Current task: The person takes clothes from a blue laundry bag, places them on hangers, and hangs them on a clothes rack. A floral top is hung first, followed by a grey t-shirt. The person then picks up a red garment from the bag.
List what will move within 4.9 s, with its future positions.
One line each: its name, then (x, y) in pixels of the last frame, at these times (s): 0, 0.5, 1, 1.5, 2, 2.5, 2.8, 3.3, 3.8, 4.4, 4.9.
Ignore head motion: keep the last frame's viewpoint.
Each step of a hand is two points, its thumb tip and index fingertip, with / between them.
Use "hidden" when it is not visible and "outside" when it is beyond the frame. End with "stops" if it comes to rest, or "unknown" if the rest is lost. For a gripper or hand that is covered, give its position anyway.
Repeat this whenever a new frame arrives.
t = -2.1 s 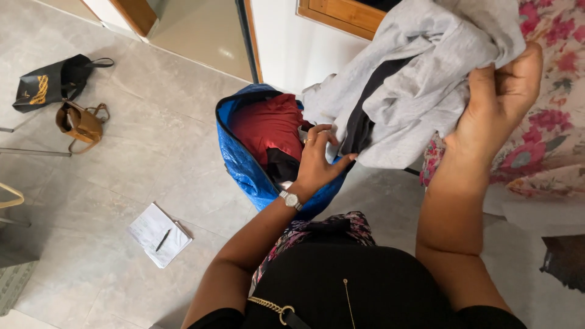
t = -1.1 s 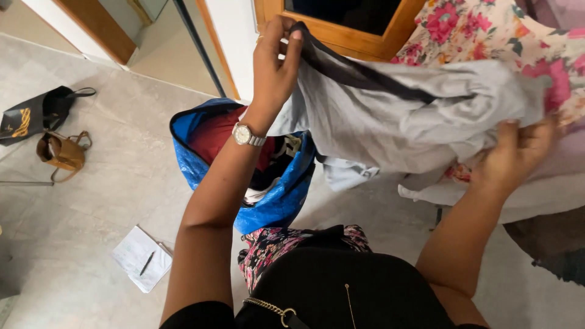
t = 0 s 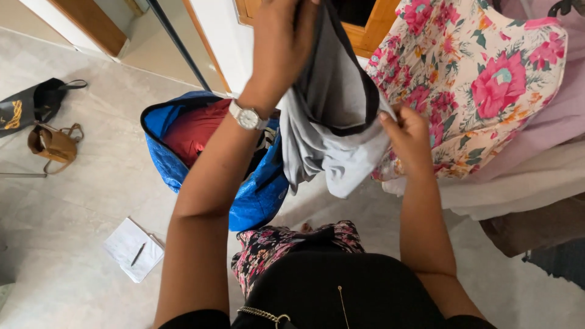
grey t-shirt with black trim: (334, 123) (336, 131) (324, 142) (338, 177) (389, 199) (461, 215) (479, 214) (488, 230) (434, 218) (392, 184) (387, 190)
pink plastic hanger: hidden hidden hidden hidden hidden outside outside outside outside outside (474, 231)
left hand: outside/(311, 1) outside (278, 39)/(275, 36) (296, 92)/(279, 101) (358, 118)/(360, 133) (473, 173)/(468, 179) (477, 179)/(469, 188) (480, 176)/(460, 193) (444, 164)/(426, 179) (375, 151)/(412, 142) (387, 133)/(430, 125)
right hand: (380, 115)/(378, 112) (392, 134)/(414, 115) (408, 146)/(411, 140) (442, 165)/(443, 164) (529, 185)/(531, 182) outside outside outside outside outside (486, 242)/(483, 237)

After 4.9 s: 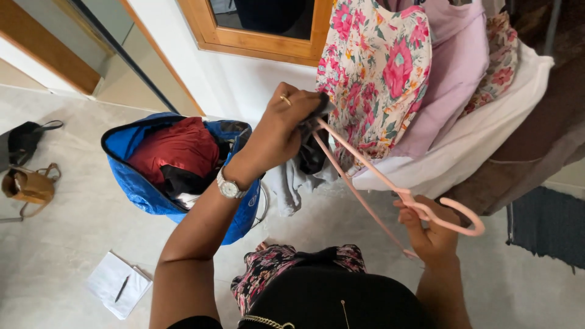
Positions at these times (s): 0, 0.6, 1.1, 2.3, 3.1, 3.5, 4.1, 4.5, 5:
grey t-shirt with black trim: (302, 169) (309, 192) (312, 192) (265, 138) (242, 161) (231, 163) (229, 169) (236, 172) (268, 177)
pink plastic hanger: (395, 201) (400, 202) (412, 198) (376, 41) (202, 61) (175, 72) (179, 86) (201, 98) (267, 103)
left hand: (295, 119)/(324, 106) (321, 163)/(362, 140) (348, 122)/(372, 133) (248, 57)/(244, 36) (131, 108)/(125, 95) (107, 122)/(103, 111) (117, 135)/(114, 118) (138, 140)/(139, 121) (194, 129)/(194, 116)
right hand: (404, 209)/(404, 206) (404, 211)/(393, 211) (419, 208)/(405, 210) (335, 176)/(351, 171) (354, 122)/(369, 115) (340, 126)/(353, 118) (336, 124)/(349, 115) (351, 117)/(354, 113) (354, 118)/(358, 105)

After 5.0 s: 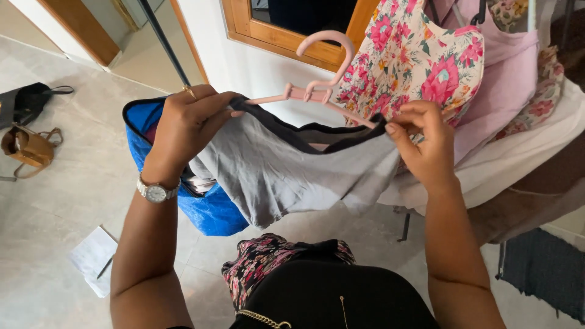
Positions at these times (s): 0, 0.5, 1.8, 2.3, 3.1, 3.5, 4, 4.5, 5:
grey t-shirt with black trim: (297, 169) (306, 175) (415, 156) (393, 147) (369, 80) (362, 84) (372, 92) (370, 87) (357, 105)
pink plastic hanger: (309, 95) (343, 100) (576, 87) (504, 78) outside outside (421, 4) (421, 4) hidden
left hand: (233, 109)/(237, 96) (272, 109)/(275, 98) (280, 115)/(273, 122) (268, 116)/(263, 108) (282, 168)/(284, 164) (266, 175)/(269, 173) (257, 195)/(261, 193) (254, 215)/(258, 212) (258, 243)/(260, 239)
right hand: (390, 124)/(396, 111) (395, 137)/(402, 134) (577, 182)/outside (514, 162)/(531, 164) (429, 32)/(451, 10) (396, 38)/(419, 16) (346, 134)/(364, 131) (320, 178)/(335, 171) (319, 201)/(321, 206)

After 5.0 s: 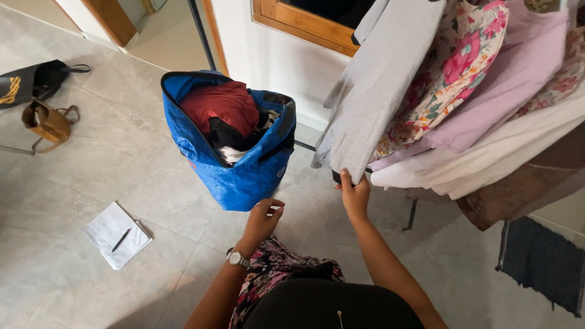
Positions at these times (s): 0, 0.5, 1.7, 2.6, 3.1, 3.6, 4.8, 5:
grey t-shirt with black trim: (379, 82) (367, 88) (370, 50) stops
red garment: (219, 106) (219, 106) (219, 106) (216, 95) (211, 86) (214, 82) (250, 55) (263, 67)
left hand: (281, 208)/(283, 205) (304, 203)/(303, 189) (217, 133)/(216, 111) (210, 106)/(207, 107) (211, 102)/(205, 92) (211, 111)/(193, 92) (194, 8)/outside (235, 13)/(246, 4)
right hand: (342, 170)/(343, 175) (305, 176)/(309, 186) (226, 128)/(231, 115) (245, 120)/(246, 121) (243, 101)/(243, 105) (240, 54)/(238, 61) (303, 68)/(314, 52) (263, 98)/(280, 67)

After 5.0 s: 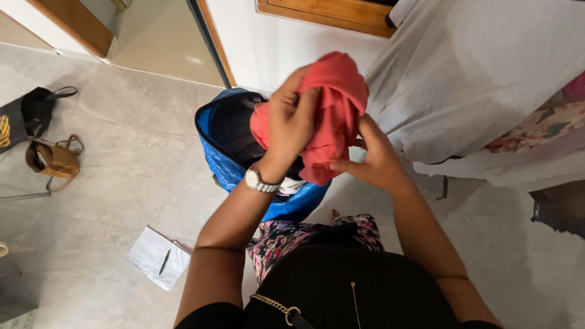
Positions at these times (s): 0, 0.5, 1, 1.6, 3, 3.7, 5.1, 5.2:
red garment: (327, 114) (382, 113) (408, 115) (355, 95) (278, 126) (292, 149) stops
left hand: (314, 82)/(328, 70) (320, 154)/(307, 114) (309, 132)/(316, 126) (183, 40)/(172, 19) (273, 153)/(273, 152) (198, 127)/(194, 122) (304, 155)/(299, 157) (291, 155)/(286, 156)
right hand: (336, 154)/(348, 112) (448, 94)/(440, 98) (482, 99)/(478, 108) (480, 103)/(490, 117) (319, 163)/(320, 155) (368, 118)/(361, 123) (335, 167)/(333, 164) (332, 160)/(331, 153)

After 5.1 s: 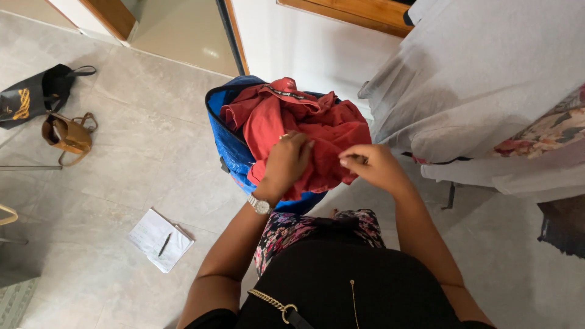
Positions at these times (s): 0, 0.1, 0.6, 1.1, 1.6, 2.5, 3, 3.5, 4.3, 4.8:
red garment: (302, 135) (301, 135) (299, 143) (300, 136) (305, 79) (307, 128) (302, 133) (301, 132) (316, 132) (317, 129)
left hand: (313, 145)/(308, 147) (300, 145)/(295, 146) (284, 156)/(271, 138) (273, 133)/(269, 132) (275, 107)/(273, 104) (305, 120)/(295, 118) (315, 113)/(302, 119) (326, 120)/(314, 127) (321, 146)/(319, 141) (326, 144)/(324, 137)
right hand: (342, 159)/(341, 156) (341, 151)/(339, 145) (320, 118)/(325, 99) (336, 85)/(338, 80) (379, 37)/(380, 33) (321, 156)/(321, 146) (315, 135)/(323, 120) (324, 131)/(327, 130) (355, 130)/(357, 122) (353, 131)/(348, 124)

